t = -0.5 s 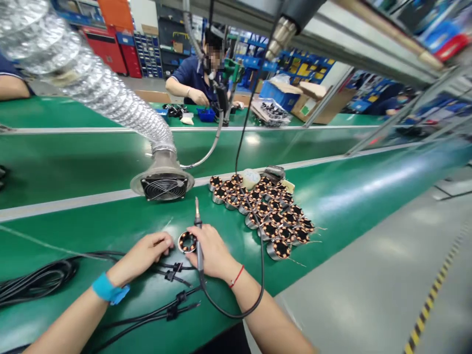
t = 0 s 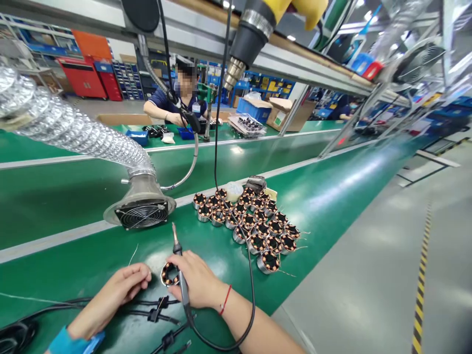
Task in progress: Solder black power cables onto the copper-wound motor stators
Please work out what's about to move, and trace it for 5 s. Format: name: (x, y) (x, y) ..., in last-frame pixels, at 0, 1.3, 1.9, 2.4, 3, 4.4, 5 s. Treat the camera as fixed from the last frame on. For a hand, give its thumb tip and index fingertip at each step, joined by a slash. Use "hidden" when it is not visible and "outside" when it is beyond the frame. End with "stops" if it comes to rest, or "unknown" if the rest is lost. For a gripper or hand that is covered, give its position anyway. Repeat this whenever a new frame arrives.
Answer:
soldering iron: (182, 278) (170, 286) (177, 278) (183, 271) (192, 260) (178, 271) (170, 285)
thin silver solder wire: (44, 300) (127, 261) outside outside (8, 289) outside (23, 269)
copper-wound motor stator: (170, 274) (158, 290) (166, 273) (172, 267) (171, 261) stops
black power cable: (18, 334) (18, 334) (18, 334) (18, 334) outside outside outside
left hand: (155, 266)/(151, 281) (151, 271)/(154, 277) (150, 274)/(150, 284) (154, 290)/(156, 295) (157, 305)/(161, 301) (138, 292)/(149, 307) (147, 298)/(152, 316)
right hand: (169, 293)/(166, 262) (152, 307)/(154, 271) (161, 289)/(161, 263) (166, 278)/(170, 251) (184, 264)/(176, 245) (152, 286)/(163, 249) (146, 299)/(149, 272)

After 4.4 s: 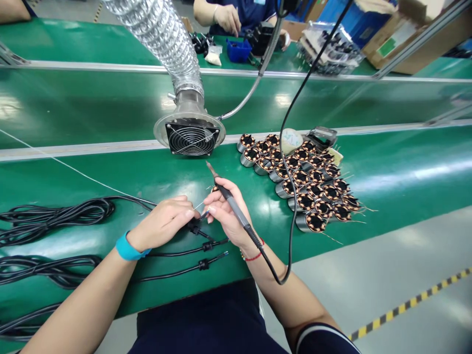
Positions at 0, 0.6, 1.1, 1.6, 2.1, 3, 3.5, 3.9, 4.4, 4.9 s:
soldering iron: (233, 205) (229, 214) (233, 214) (254, 213) (253, 216) (251, 216) (251, 216) (250, 213) (246, 214) (244, 211)
thin silver solder wire: (85, 176) (100, 157) (102, 169) (116, 174) (125, 172) (126, 174) (126, 174) (126, 174) (124, 174) (117, 172)
black power cable: (74, 213) (74, 213) (83, 211) (93, 207) (99, 207) (100, 207) (101, 207) (100, 207) (100, 207) (95, 209)
left hand: (195, 210)/(200, 224) (203, 217)/(205, 232) (209, 207)/(203, 212) (203, 194)/(202, 197) (201, 195)/(201, 198) (200, 195)/(200, 198) (200, 194)/(200, 198) (200, 193)/(201, 198) (201, 193)/(202, 196) (200, 191)/(200, 190)
right hand: (208, 209)/(217, 180) (205, 218)/(209, 196) (215, 204)/(218, 187) (238, 209)/(243, 194) (236, 211)/(233, 203) (233, 211)/(231, 202) (234, 212)/(232, 202) (235, 210)/(236, 196) (230, 208)/(230, 193) (231, 207)/(235, 186)

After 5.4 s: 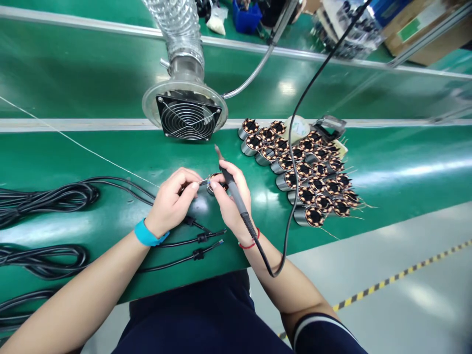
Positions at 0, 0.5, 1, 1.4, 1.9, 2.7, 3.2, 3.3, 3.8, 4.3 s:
soldering iron: (235, 194) (230, 195) (228, 197) (248, 219) (257, 224) (257, 222) (247, 214) (246, 214) (231, 203) (228, 200)
thin silver solder wire: (88, 150) (98, 150) (104, 157) (105, 161) (110, 168) (111, 167) (108, 166) (106, 165) (101, 162) (98, 153)
black power cable: (63, 198) (70, 196) (79, 195) (81, 194) (87, 194) (88, 195) (85, 196) (84, 195) (76, 196) (71, 198)
right hand: (212, 183)/(220, 162) (211, 188)/(215, 167) (212, 185)/(213, 167) (235, 214)/(234, 197) (240, 217)/(236, 207) (240, 216)/(236, 206) (233, 210)/(236, 192) (231, 209)/(237, 187) (216, 195)/(215, 174) (212, 192)/(216, 169)

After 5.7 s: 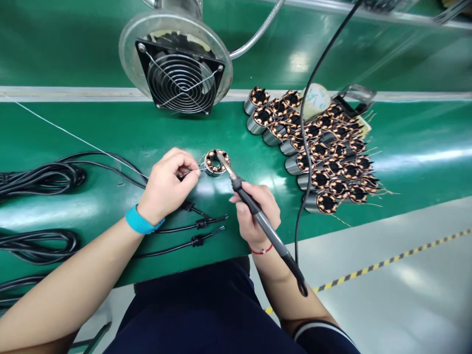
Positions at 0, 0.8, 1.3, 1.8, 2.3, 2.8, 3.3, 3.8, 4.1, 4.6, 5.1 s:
soldering iron: (257, 212) (257, 215) (259, 217) (258, 217) (253, 215) (251, 205) (242, 183) (225, 181) (222, 182) (226, 181) (227, 180)
thin silver solder wire: (85, 143) (94, 149) (93, 148) (92, 148) (91, 147) (83, 146) (63, 134) (60, 144) (82, 151) (96, 148) (75, 149)
copper-wound motor stator: (217, 162) (217, 162) (217, 162) (217, 162) (217, 162) (217, 162) (214, 164) (212, 173) stops
black power cable: (52, 179) (62, 178) (60, 178) (59, 178) (59, 179) (51, 180) (34, 181) (41, 179) (63, 172) (71, 167) (61, 170)
left hand: (195, 171)/(197, 173) (194, 171)/(196, 173) (195, 171)/(197, 173) (194, 170)/(197, 172) (196, 170)/(197, 172) (195, 171)/(197, 172) (199, 170)/(197, 163) (195, 165)/(188, 173) (204, 172)/(201, 177) (205, 178)/(201, 185) (207, 179)/(204, 191)
right hand: (239, 204)/(242, 185) (237, 208)/(237, 192) (240, 208)/(240, 192) (238, 209)/(237, 194) (234, 202)/(236, 187) (233, 197)/(241, 170) (223, 169)/(214, 147) (209, 179)/(204, 152) (206, 184)/(201, 156) (211, 180)/(202, 159) (213, 172)/(205, 157)

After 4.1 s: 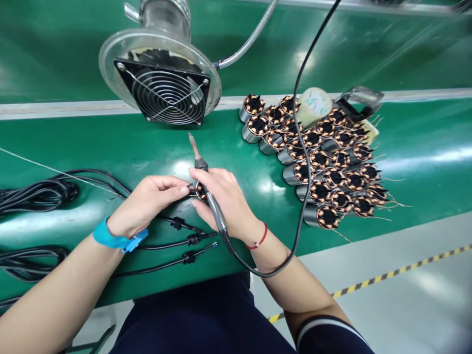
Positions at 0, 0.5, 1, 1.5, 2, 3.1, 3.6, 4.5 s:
soldering iron: (211, 199) (213, 197) (215, 196) (233, 190) (264, 222) (221, 221) (221, 202) (212, 207)
thin silver solder wire: (63, 174) (80, 169) (58, 172) (11, 149) (92, 145) (34, 169) outside (6, 151)
copper-wound motor stator: (201, 191) (202, 190) (202, 190) (162, 159) (159, 156) stops
copper-wound motor stator: (323, 217) (323, 217) (323, 217) (323, 217) (323, 217) (214, 196) (200, 192) (199, 200)
black power cable: (46, 195) (56, 188) (47, 192) (32, 200) stops
left hand: (192, 188)/(190, 192) (194, 193)/(191, 200) (195, 195)/(194, 207) (122, 140)/(131, 138) (200, 206)/(207, 199) (180, 175)/(181, 182) (184, 184)/(186, 186) (178, 172)/(176, 188)
right hand: (195, 200)/(188, 172) (199, 196)/(189, 175) (201, 188)/(192, 173) (224, 178)/(214, 154) (256, 217)/(254, 195) (212, 213)/(208, 199) (216, 199)/(202, 183) (201, 213)/(190, 191)

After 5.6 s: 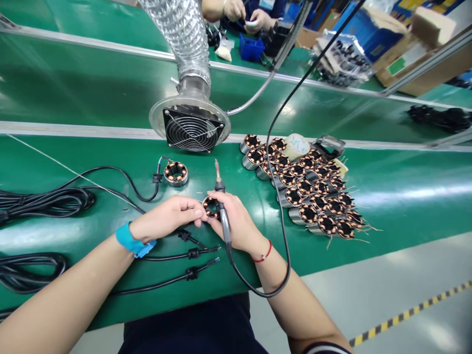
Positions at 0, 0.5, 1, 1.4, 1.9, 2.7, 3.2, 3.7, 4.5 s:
soldering iron: (223, 214) (239, 209) (246, 222) (248, 222) (241, 221) (230, 214) (256, 227) (250, 231) (254, 230)
thin silver solder wire: (70, 170) (102, 137) (95, 170) (94, 179) (97, 168) (90, 176) (89, 181) (93, 180) (96, 181)
copper-wound motor stator: (211, 207) (219, 204) (220, 203) (220, 203) (220, 203) (216, 203) stops
black power cable: (33, 271) (37, 272) (43, 273) (42, 274) (41, 274) (38, 272) (41, 270) (45, 268) (47, 268)
left hand: (205, 210)/(202, 224) (194, 235)/(191, 234) (206, 220)/(204, 226) (208, 221)/(206, 227) (206, 214)/(201, 224) (195, 205)/(191, 212) (190, 207)/(185, 213) stops
right hand: (210, 217)/(208, 196) (230, 212)/(225, 187) (224, 219)/(233, 197) (220, 218)/(230, 195) (214, 220)/(225, 195) (221, 209)/(217, 188) (235, 219)/(236, 207) (229, 225)/(228, 217) (231, 224)/(230, 214)

